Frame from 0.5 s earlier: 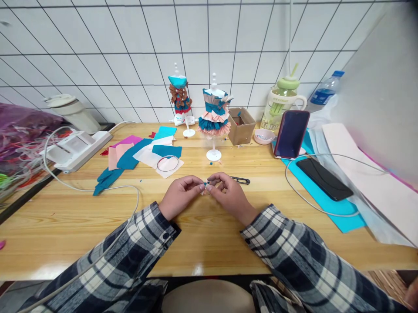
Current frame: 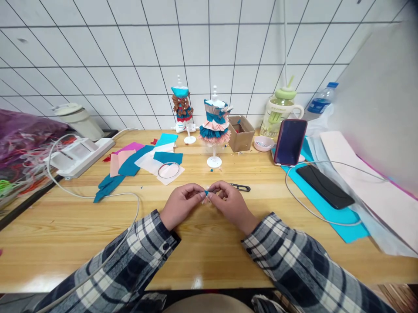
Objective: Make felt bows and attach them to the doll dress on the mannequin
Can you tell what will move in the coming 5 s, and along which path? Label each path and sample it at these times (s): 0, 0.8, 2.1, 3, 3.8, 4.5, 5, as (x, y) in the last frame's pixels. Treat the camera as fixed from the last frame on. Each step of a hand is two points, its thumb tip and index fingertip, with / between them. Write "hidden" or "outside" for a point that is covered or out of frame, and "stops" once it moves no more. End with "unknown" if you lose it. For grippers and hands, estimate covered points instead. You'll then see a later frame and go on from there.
small teal and pink felt bow: (206, 196) (207, 189) (207, 192) (207, 209) (206, 214) (205, 208) (204, 204)
black thread snips: (240, 188) (240, 188) (240, 188) (240, 188) (240, 188) (240, 188) (229, 186)
left hand: (209, 195)/(207, 196) (200, 185)/(205, 203) (205, 190)/(206, 195) (210, 217)/(207, 216) (210, 219)/(210, 218) (205, 202)/(213, 207) (208, 203)/(207, 204)
right hand: (209, 196)/(209, 194) (214, 194)/(210, 194) (211, 192)/(212, 195) (208, 208)/(208, 206) (209, 217)/(205, 208) (211, 200)/(210, 200) (219, 189)/(218, 182)

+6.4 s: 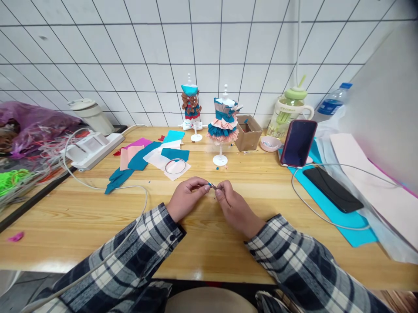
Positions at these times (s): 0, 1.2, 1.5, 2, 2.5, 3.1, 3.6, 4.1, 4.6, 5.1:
small teal and pink felt bow: (211, 187) (212, 193) (212, 192) (215, 196) (216, 191) (215, 193) stops
black thread snips: (218, 188) (219, 191) (231, 186) (249, 187) stops
left hand: (212, 187)/(210, 188) (214, 192)/(214, 194) (213, 188)/(214, 196) (218, 193)/(216, 202) (217, 194)/(218, 193) (215, 191)/(215, 194) (214, 190)/(213, 191) (216, 192)/(213, 193) (216, 191)/(213, 192) (216, 189)/(215, 182)
right hand: (217, 191)/(217, 193) (215, 195)/(219, 198) (225, 187)/(229, 186) (217, 192)/(217, 190) (219, 191)/(220, 191) (216, 194)/(216, 193) (216, 195)/(216, 194) (216, 194)/(216, 193) (216, 194)/(216, 193) (215, 191)/(214, 189)

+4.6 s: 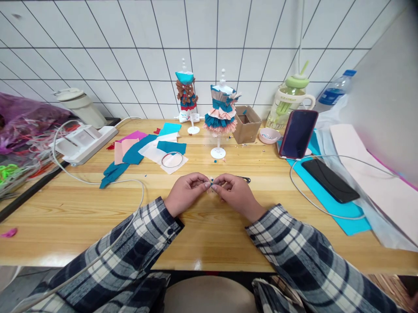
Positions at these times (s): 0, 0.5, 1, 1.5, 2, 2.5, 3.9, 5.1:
small teal and pink felt bow: (212, 186) (210, 185) (211, 182) (211, 176) (212, 178) (214, 170) stops
left hand: (213, 184)/(210, 185) (213, 182)/(212, 175) (212, 180)/(210, 180) (210, 178)/(211, 176) (217, 180)/(213, 185) (216, 170)/(215, 176) (219, 176)/(217, 179) (219, 177)/(215, 180)
right hand: (213, 187)/(214, 186) (212, 185)/(212, 182) (213, 183)/(213, 182) (214, 178)/(215, 177) (215, 178)/(216, 180) (218, 171)/(218, 173) (219, 174)/(221, 168) (218, 177)/(220, 169)

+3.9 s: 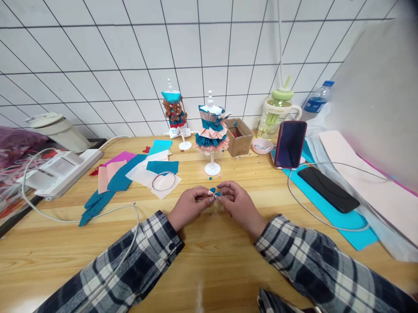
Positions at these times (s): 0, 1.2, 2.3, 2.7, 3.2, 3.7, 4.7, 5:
right hand: (217, 197)/(218, 189) (215, 199)/(217, 189) (216, 200)/(217, 187) (215, 201)/(216, 187) (216, 200)/(218, 185) (216, 202)/(218, 185) (217, 200)/(219, 183) (223, 203)/(218, 184)

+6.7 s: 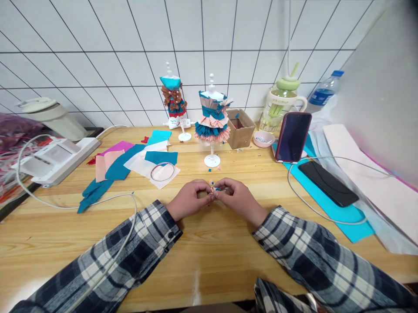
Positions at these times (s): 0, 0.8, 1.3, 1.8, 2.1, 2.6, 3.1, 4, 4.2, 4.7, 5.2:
small teal and pink felt bow: (214, 192) (216, 189) (216, 189) (216, 190) (216, 190) (215, 192) (215, 190) (215, 190) (214, 186) (217, 181) (223, 106)
left hand: (216, 196)/(213, 199) (214, 190)/(213, 190) (215, 190)/(215, 188) (215, 189)/(214, 189) (215, 189)/(215, 187) (214, 193)/(210, 185) (215, 189)/(212, 180) (216, 192)/(213, 193) (209, 187)/(210, 185) (212, 153)/(213, 155) (214, 168)/(217, 169)
right hand: (214, 192)/(214, 189) (215, 187)/(217, 187) (216, 188)/(217, 188) (216, 188)/(217, 188) (217, 188)/(216, 179) (218, 187)/(219, 189) (216, 186)/(218, 188) (216, 188)/(216, 190) (218, 183)/(219, 187) (222, 177)/(222, 182) (226, 103)/(226, 111)

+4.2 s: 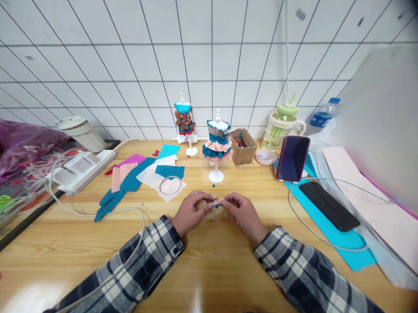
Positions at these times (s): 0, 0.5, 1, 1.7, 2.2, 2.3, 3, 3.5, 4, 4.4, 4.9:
small teal and pink felt bow: (217, 203) (220, 199) (228, 140) (227, 139) (222, 145) (212, 157) (212, 203) (210, 211) (211, 207) stops
mini mannequin with teal and pink ruffled dress: (217, 146) (215, 148) (215, 153) (217, 156) (208, 162) (207, 164) (212, 160) stops
left hand: (214, 205)/(214, 202) (217, 170)/(218, 172) (218, 186)/(221, 186) (219, 187)/(220, 189) (214, 184)/(217, 185) (213, 183)/(217, 181) (208, 210)/(212, 207) (211, 206)/(210, 213) (211, 205)/(213, 208) (215, 211)/(215, 213) (213, 209)/(214, 210)
right hand: (221, 202)/(222, 204) (225, 196)/(225, 200) (230, 139)/(230, 142) (231, 137)/(229, 141) (225, 144)/(225, 146) (219, 152)/(219, 155) (217, 202)/(217, 205) (213, 206)/(214, 211) (215, 204)/(216, 209) (214, 206)/(215, 209) (213, 208)/(214, 209)

